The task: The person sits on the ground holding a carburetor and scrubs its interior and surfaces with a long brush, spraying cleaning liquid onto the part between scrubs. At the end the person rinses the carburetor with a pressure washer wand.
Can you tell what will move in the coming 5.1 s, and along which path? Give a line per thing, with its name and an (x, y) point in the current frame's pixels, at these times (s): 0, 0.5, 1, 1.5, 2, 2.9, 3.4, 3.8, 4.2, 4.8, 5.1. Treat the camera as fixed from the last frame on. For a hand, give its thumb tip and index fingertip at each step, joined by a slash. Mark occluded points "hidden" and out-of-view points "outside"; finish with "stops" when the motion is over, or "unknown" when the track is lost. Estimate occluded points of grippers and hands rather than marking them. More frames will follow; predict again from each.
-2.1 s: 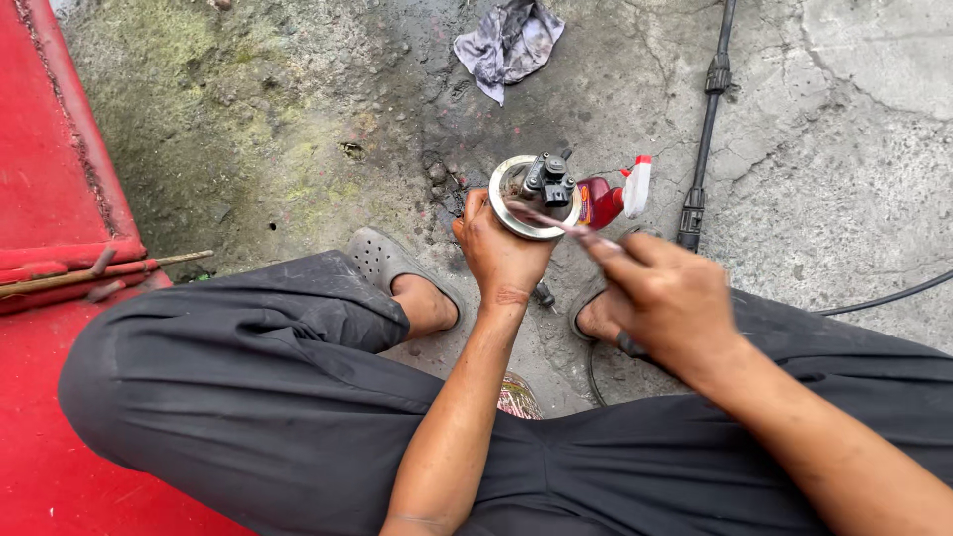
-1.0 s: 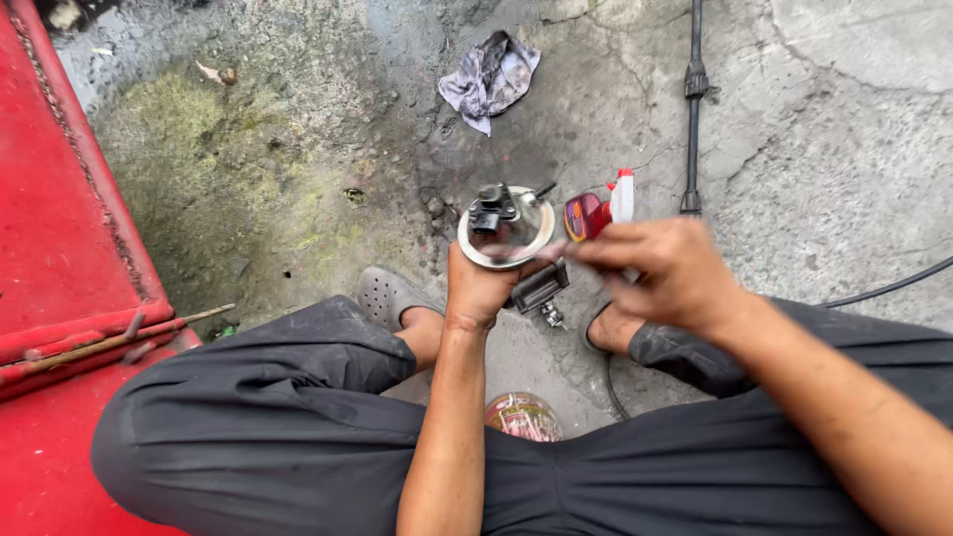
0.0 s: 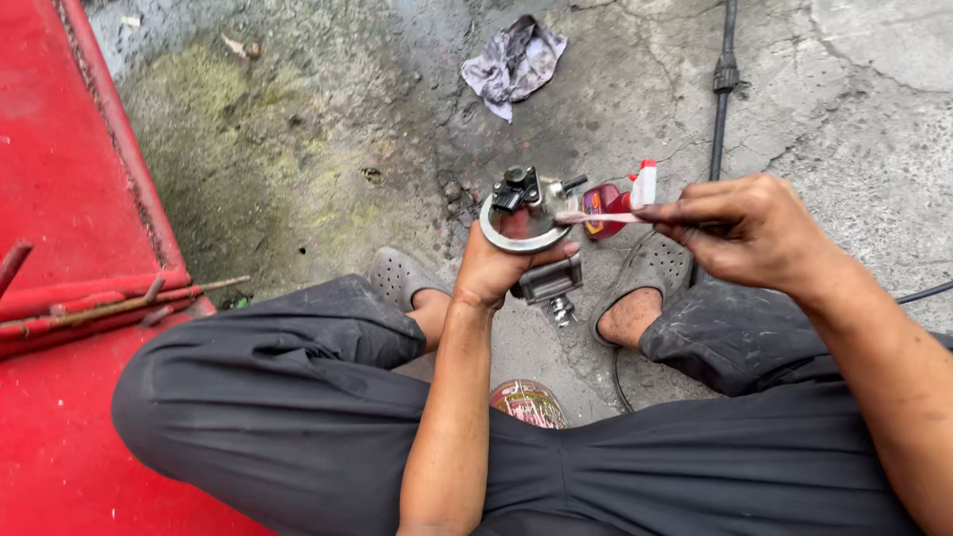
metal carburetor: (530, 225) (545, 219) (527, 221) (522, 218) (512, 204) (531, 222) (535, 207) (561, 219) (572, 233) (554, 227) (533, 225)
pink toothbrush: (621, 217) (557, 247) (590, 237) (604, 207) (573, 245) (584, 231) (559, 247) (579, 240) (588, 208) (596, 223) (576, 236)
left hand: (572, 252)/(554, 209) (584, 246)/(556, 200) (562, 237)/(548, 211) (565, 239)/(540, 194) (558, 219)/(518, 181) (558, 217)/(542, 193) (576, 221)/(534, 196) (574, 243)/(547, 222) (552, 244)/(548, 212) (558, 231)/(545, 192) (543, 227)/(531, 194)
right hand: (653, 238)/(619, 220) (627, 262)/(600, 238) (643, 262)/(621, 244) (632, 246)/(621, 226) (613, 272)/(601, 248) (606, 260)/(592, 228) (601, 276)/(578, 252) (631, 267)/(601, 243) (628, 248)/(607, 226) (633, 248)/(617, 224) (625, 261)/(606, 231)

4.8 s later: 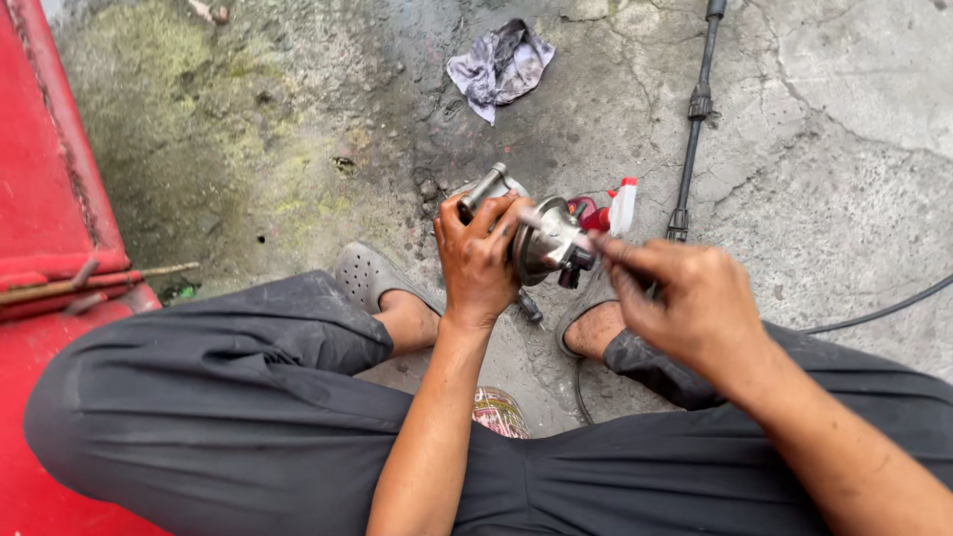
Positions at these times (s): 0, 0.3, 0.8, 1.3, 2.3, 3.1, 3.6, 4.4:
metal carburetor: (533, 237) (514, 233) (509, 245) (500, 269) (508, 233) (538, 255) (557, 278) (544, 235)
pink toothbrush: (578, 238) (558, 249) (586, 238) (587, 265) (572, 249) (594, 253) (592, 279) (620, 217)
left hand: (537, 241)/(527, 202) (523, 236)/(514, 202) (528, 252)/(513, 216) (517, 273)/(514, 230) (527, 251)/(506, 207) (538, 266)/(540, 236) (553, 294)/(563, 259) (540, 251)/(536, 220)
right hand: (612, 266)/(598, 240) (604, 278)/(588, 247) (614, 279)/(600, 245) (625, 285)/(601, 257) (615, 303)/(594, 255) (654, 262)/(623, 238) (665, 277)/(631, 263) (660, 250)/(643, 223)

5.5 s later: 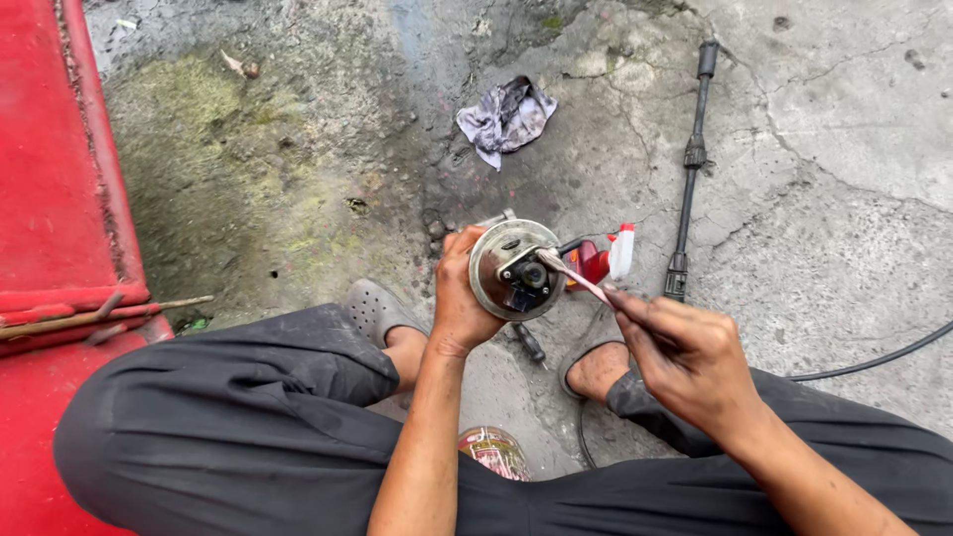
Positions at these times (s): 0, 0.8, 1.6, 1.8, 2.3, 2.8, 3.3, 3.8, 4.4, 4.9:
metal carburetor: (517, 270) (490, 254) (511, 256) (516, 258) (517, 261) (514, 257) (519, 258) (498, 262) (509, 273) (569, 290)
pink toothbrush: (587, 284) (554, 305) (540, 286) (581, 293) (566, 278) (587, 257) (587, 271) (616, 246) (650, 224) (697, 243)
left hand: (526, 282)/(512, 243) (521, 269)/(479, 235) (525, 271)/(503, 241) (525, 270)/(512, 246) (525, 276)/(511, 245) (524, 276)/(511, 249) (530, 275)/(514, 248) (526, 267)/(504, 232) (489, 280)/(519, 239) (557, 294)/(584, 270)
right hand: (618, 312)/(602, 279) (589, 340)/(579, 302) (601, 327)/(581, 293) (609, 327)/(590, 296) (616, 313)/(603, 283) (614, 306)/(601, 280) (622, 305)/(610, 273) (638, 281)/(632, 253) (667, 253)/(648, 236) (725, 257)/(719, 236)

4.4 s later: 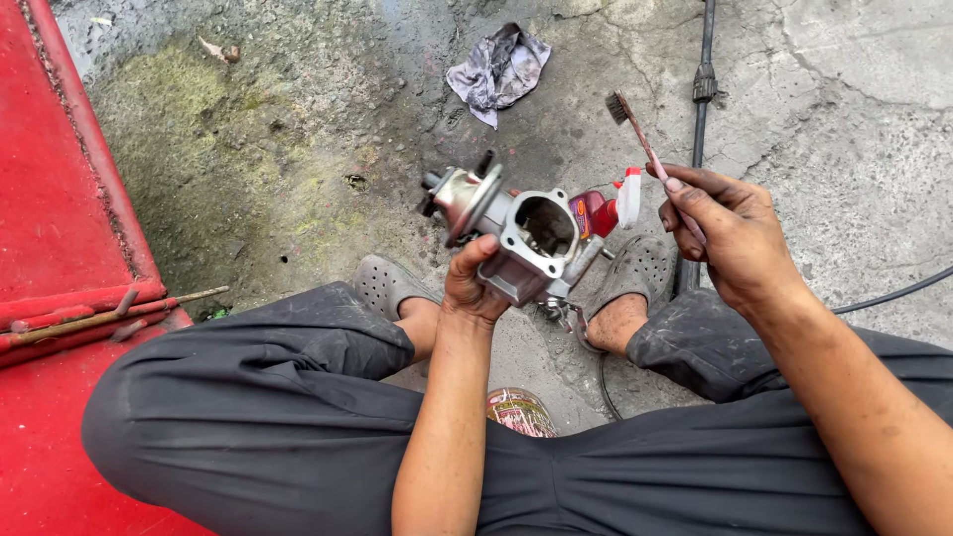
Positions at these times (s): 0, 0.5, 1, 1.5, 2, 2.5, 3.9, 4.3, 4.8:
metal carburetor: (512, 231) (576, 243) (539, 295) (507, 317) (501, 297) (519, 267) (489, 225) stops
pink toothbrush: (655, 164) (706, 176) (674, 187) (619, 232) (650, 192) (676, 176) (665, 207) (638, 214) (570, 239)
left hand: (492, 240)/(520, 195) (564, 247)/(590, 220) (477, 277)/(564, 257) (452, 304)/(533, 284) (447, 289)/(525, 261) (475, 249)/(544, 220) (467, 201)/(496, 197) (484, 201)/(493, 198) (516, 211)/(471, 190)
right hand: (676, 192)/(654, 177) (737, 188)/(729, 165) (721, 203)/(716, 176) (658, 233)/(651, 216) (677, 200)/(671, 181) (699, 191)/(697, 171) (687, 221)/(681, 204) (666, 235)/(656, 209) (614, 275)/(587, 241)

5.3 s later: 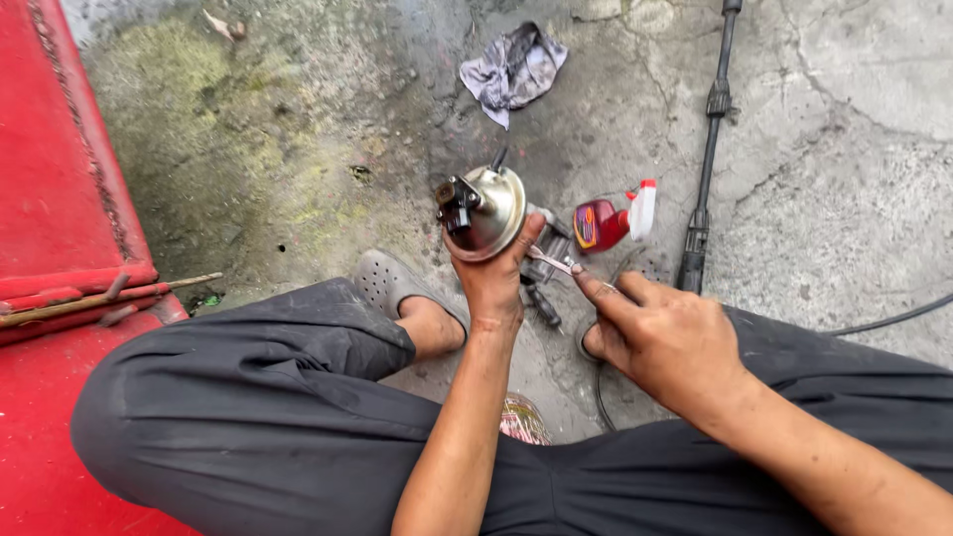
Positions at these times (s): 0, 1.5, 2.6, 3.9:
pink toothbrush: (566, 266) (538, 290) (539, 301) (528, 286)
red spray bottle: (609, 223) (609, 223) (676, 335) (574, 278)
left hand: (541, 221)/(487, 191) (504, 193)/(490, 182) (525, 196)/(506, 169) (498, 181)/(476, 164)
right hand: (596, 333)/(591, 259) (613, 262)/(692, 185) (793, 286)/(681, 251) (538, 253)/(551, 214)

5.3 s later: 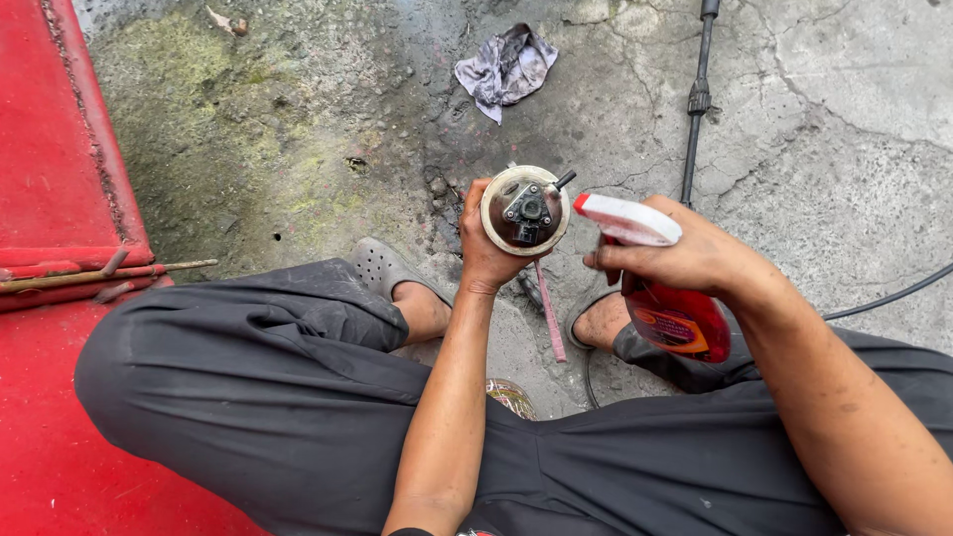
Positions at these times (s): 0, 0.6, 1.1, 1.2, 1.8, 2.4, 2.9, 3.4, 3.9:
metal carburetor: (524, 210) (542, 221) (515, 203) (508, 203) (478, 199) (441, 196) (451, 213) (481, 227) (485, 231)
pink toothbrush: (549, 313) (544, 310) (548, 302) (546, 301) (534, 306) (466, 308) (417, 342) (451, 347) (446, 353)
red spray bottle: (663, 290) (678, 299) (679, 316) (676, 310) (661, 314) (621, 308) (664, 297) (641, 301) (646, 304)
left hand: (563, 236)/(524, 178) (564, 242)/(545, 197) (551, 221)/(509, 176) (550, 225)/(491, 166) (512, 202)/(462, 167) (437, 192)/(444, 161) (430, 213)/(450, 167) (482, 232)/(495, 190) (480, 246)/(498, 183)
right hand: (597, 265)/(607, 269) (593, 280)/(613, 280) (594, 295)/(613, 287) (598, 284)/(614, 280) (579, 292)/(600, 285) (567, 304)/(584, 291) (602, 307)/(621, 298) (580, 306)/(587, 286) (590, 303)/(596, 278)

